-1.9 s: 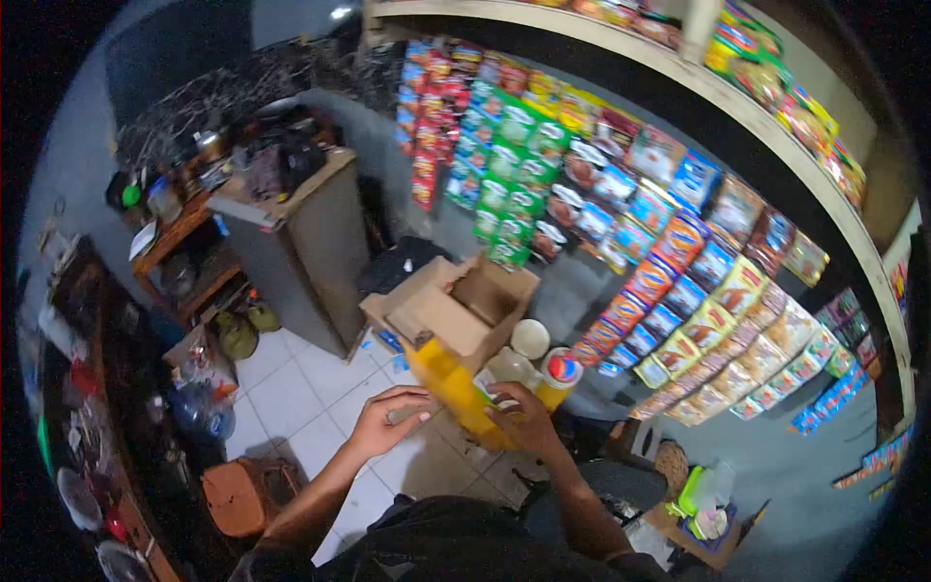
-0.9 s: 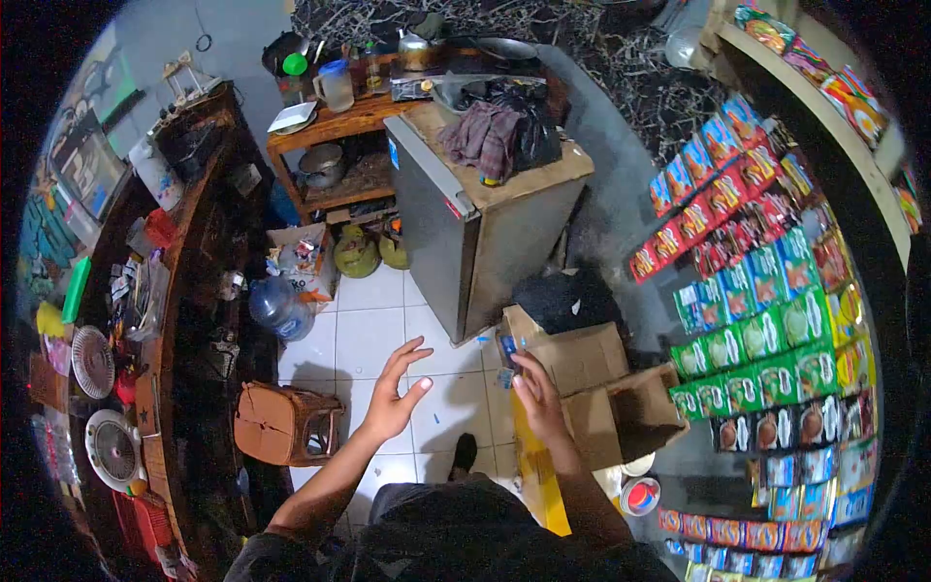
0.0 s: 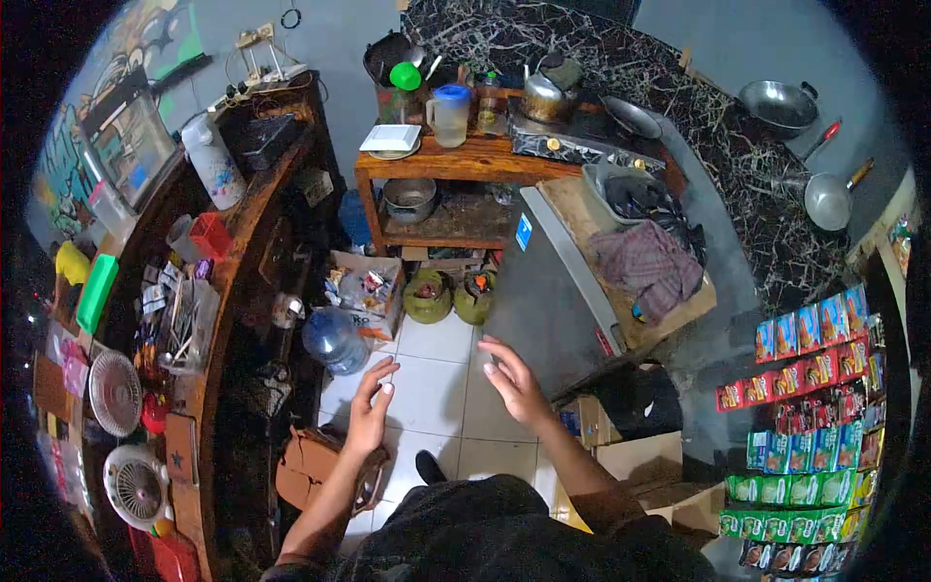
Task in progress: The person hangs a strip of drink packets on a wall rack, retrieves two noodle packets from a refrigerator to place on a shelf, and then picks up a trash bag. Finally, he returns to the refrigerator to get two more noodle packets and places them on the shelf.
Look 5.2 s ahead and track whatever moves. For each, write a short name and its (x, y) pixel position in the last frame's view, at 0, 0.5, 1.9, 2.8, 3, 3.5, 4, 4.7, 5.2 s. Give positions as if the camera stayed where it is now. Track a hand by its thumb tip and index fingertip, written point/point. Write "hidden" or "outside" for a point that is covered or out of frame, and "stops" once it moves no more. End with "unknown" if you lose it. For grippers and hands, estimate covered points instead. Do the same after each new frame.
gray refrigerator door: (541, 298) (541, 298) (562, 317) (545, 307) (532, 308) (503, 361) (520, 418) (544, 441) (535, 415)
left hand: (392, 387)/(396, 368) (431, 290)/(436, 282) (528, 215)/(543, 200) (501, 227)/(515, 209) (464, 239)/(483, 227) (457, 275)/(457, 276) (435, 314)/(443, 317) (482, 317)/(481, 316) (583, 312)/(585, 307)
right hand: (487, 368)/(482, 346) (523, 292)/(524, 277) (512, 223)/(544, 204) (485, 229)/(512, 222) (462, 243)/(488, 238) (432, 330)/(462, 334) (477, 413)/(511, 445) (536, 485)/(560, 495) (463, 379)/(484, 395)

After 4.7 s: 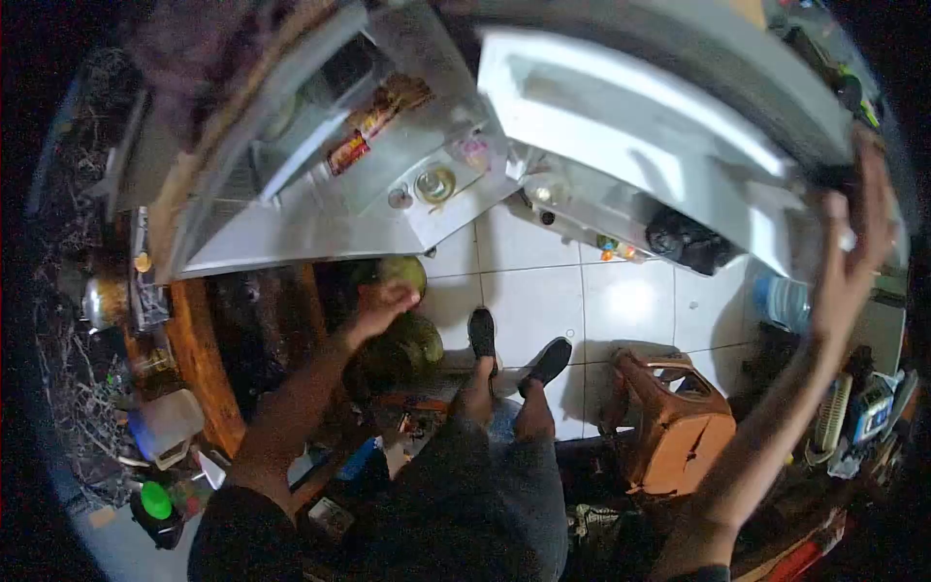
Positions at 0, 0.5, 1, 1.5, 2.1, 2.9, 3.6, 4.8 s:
gray refrigerator door: (662, 153) (645, 162) stops
yellow Indomie noodle packet: hidden (374, 108) (373, 110) (419, 145) (450, 188) (461, 205) (575, 364) (859, 309)
yellow Indomie noodle packet: hidden hidden hidden hidden hidden (392, 113) (426, 338) (249, 442)
left hand: (415, 296)/(413, 296) (373, 133)/(365, 133) (351, 112)/(340, 115) (382, 146)/(387, 142) (391, 82)/(398, 90) (368, 128)/(374, 124) (384, 319)/(432, 298) (214, 461)/(196, 395)
right hand: (832, 191)/(860, 144) (534, 313)/(558, 274) (454, 288)/(444, 259) (467, 205)/(474, 190) (463, 190)/(467, 182) (471, 206)/(476, 188) (626, 406)/(619, 346) unknown

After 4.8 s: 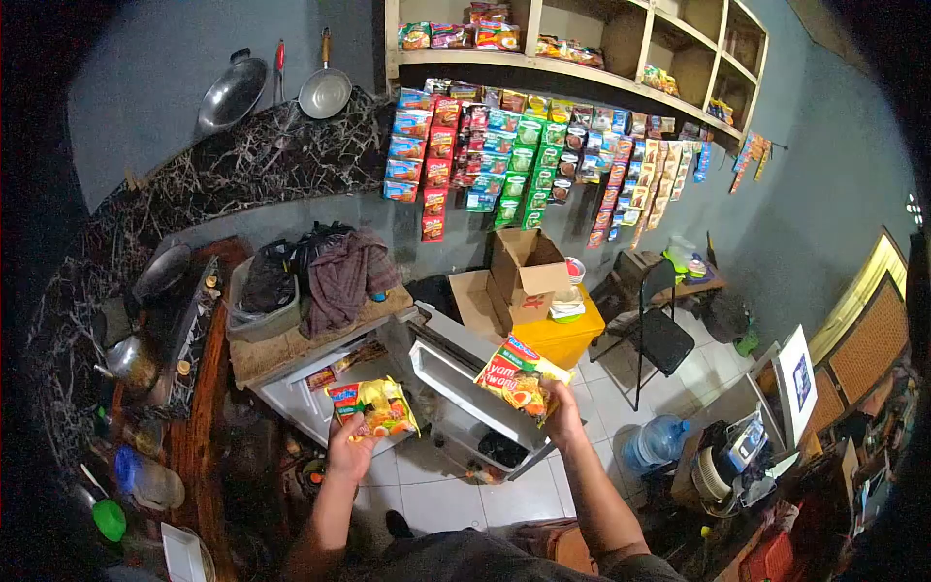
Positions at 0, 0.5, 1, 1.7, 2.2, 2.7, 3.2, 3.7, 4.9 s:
gray refrigerator door: (477, 390) (469, 397) (448, 406) (384, 406) (364, 384) (364, 384) (364, 384) (364, 384) hidden
yellow Indomie noodle packet: (522, 378) (506, 391) (471, 425) (368, 420) (458, 389) (589, 350) (608, 321) (628, 271) (686, 176)
yellow Indomie noodle packet: (374, 409) (364, 412) (329, 424) (278, 408) (342, 385) (489, 329) (525, 304) (559, 246) (642, 155)
left hand: (356, 415)/(354, 399) (342, 413)/(351, 403) (317, 431)/(317, 417) (272, 414)/(269, 399) (332, 389)/(329, 372) (483, 329)/(483, 320) (520, 305)/(516, 296) (555, 245)/(551, 237) (641, 155)/(636, 140)
right hand: (543, 383)/(535, 369) (524, 395)/(518, 377) (495, 427)/(487, 409) (386, 424)/(387, 404) (480, 393)/(478, 382) (610, 355)/(603, 353) (626, 324)/(618, 321) (641, 270)/(637, 271) (691, 177)/(693, 173)

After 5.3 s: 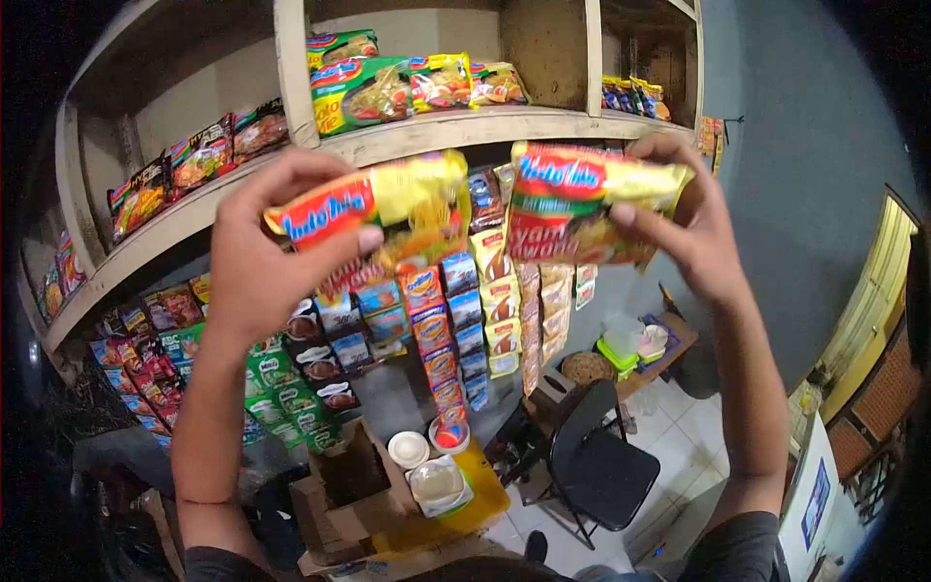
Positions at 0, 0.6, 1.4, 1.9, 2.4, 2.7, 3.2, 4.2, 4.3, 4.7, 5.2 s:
yellow Indomie noodle packet: (594, 204) (614, 52) (535, 73) (512, 78) (506, 80) (505, 82) (520, 80) hidden hidden hidden hidden
yellow Indomie noodle packet: (378, 223) (465, 84) (434, 86) (443, 83) (450, 82) (449, 84) (467, 81) hidden hidden hidden hidden
left hand: (368, 234)/(348, 180) (527, 46)/(522, 19) (457, 46)/(467, 35) (452, 73)/(459, 53) (442, 98)/(450, 67) (436, 102)/(452, 65) (454, 100)/(467, 65) outside outside unknown
right hand: (621, 209)/(634, 161) (641, 56)/(641, 23) (557, 61)/(543, 37) (527, 77)/(510, 45) (517, 88)/(501, 54) (521, 95)/(497, 68) (531, 92)/(520, 61) outside/(323, 566) outside outside unknown

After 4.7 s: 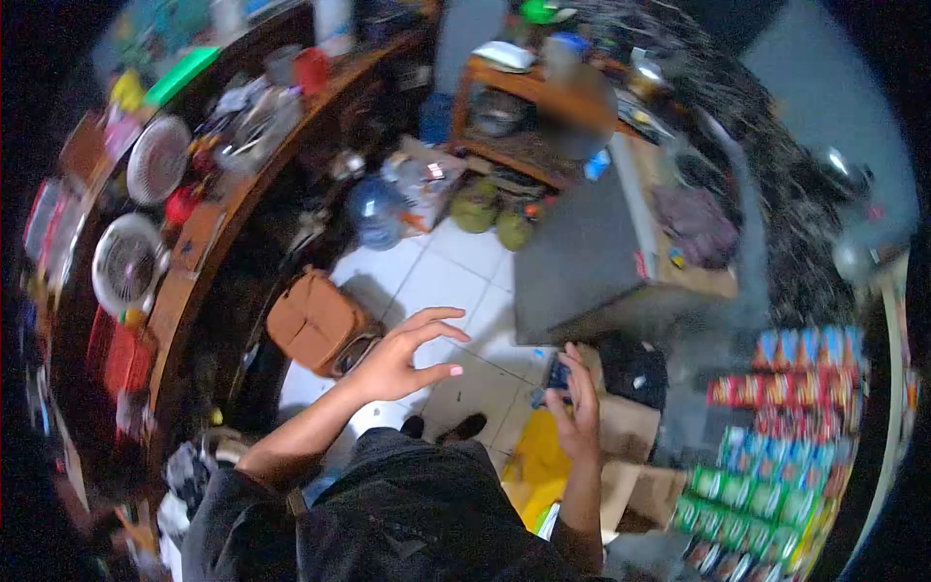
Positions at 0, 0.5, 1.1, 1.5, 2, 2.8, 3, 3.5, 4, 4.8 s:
gray refrigerator door: (582, 247) (582, 247) (582, 247) (582, 247) (596, 257) (595, 253) (597, 254) (579, 251) (541, 278) (543, 343)
left hand: (456, 371)/(464, 341) (483, 243)/(480, 219) (498, 112)/(501, 100) (590, 125)/(601, 118) (610, 150)/(626, 150) (609, 149)/(624, 146) (608, 151)/(625, 148) (566, 139)/(584, 139) (543, 154)/(550, 161) (528, 182)/(534, 185)
right hand: (545, 394)/(561, 359) (548, 232)/(548, 208) (573, 124)/(577, 118) (621, 158)/(637, 168) (607, 167)/(634, 184) (610, 160)/(631, 185) (609, 160)/(630, 185) (588, 157)/(606, 175) (554, 187)/(570, 210) (562, 278)/(582, 310)

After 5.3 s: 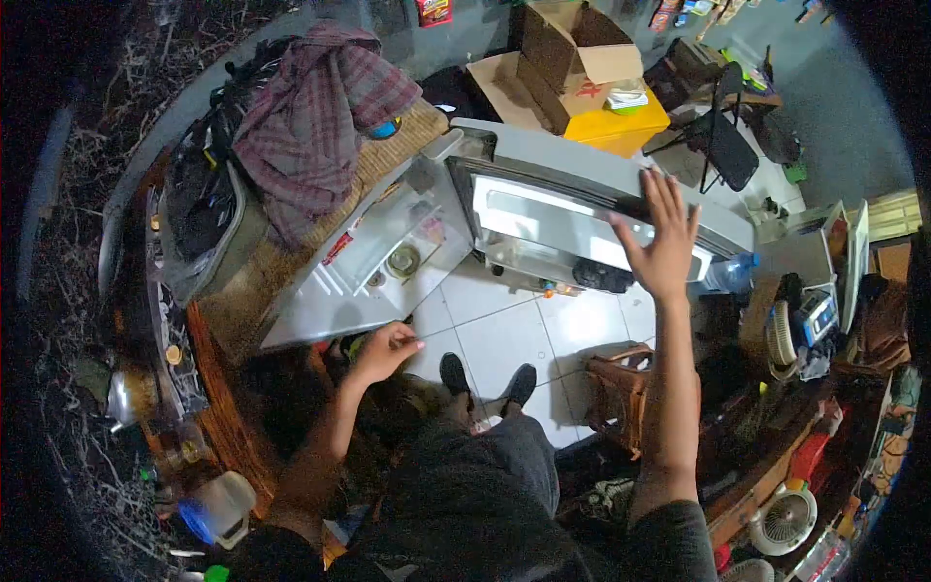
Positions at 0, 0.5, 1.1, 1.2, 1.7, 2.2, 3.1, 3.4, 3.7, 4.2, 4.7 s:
gray refrigerator door: (589, 218) (581, 203) (581, 203) (581, 203) (581, 203) (581, 203) (581, 203) (581, 203) (526, 242) (501, 329) (449, 364)
yellow Indomie noodle packet: hidden hidden hidden hidden (423, 245) (461, 270) (466, 304) (455, 326) (570, 351) (563, 376) (691, 196)
yellow Indomie noodle packet: hidden hidden hidden hidden hidden hidden (386, 200) (405, 280) (375, 339) (380, 380) (339, 341)
left hand: (422, 345)/(410, 337) (372, 205)/(370, 205) (359, 191)/(358, 189) (360, 187)/(360, 184) (391, 251)/(393, 251) (372, 184)/(373, 189) (393, 184)/(387, 181) (377, 279)/(396, 278) (343, 349)/(366, 329) (365, 408)/(345, 369) (331, 381)/(291, 313)
right hand: (615, 219)/(648, 172) (618, 222)/(664, 197) (460, 346)/(458, 331) (458, 330)/(456, 316) (453, 266)/(455, 261) (476, 268)/(474, 256) (479, 309)/(479, 294) (473, 340)/(480, 310) (600, 379)/(613, 331) (598, 386)/(576, 354) (730, 241)/(693, 189)

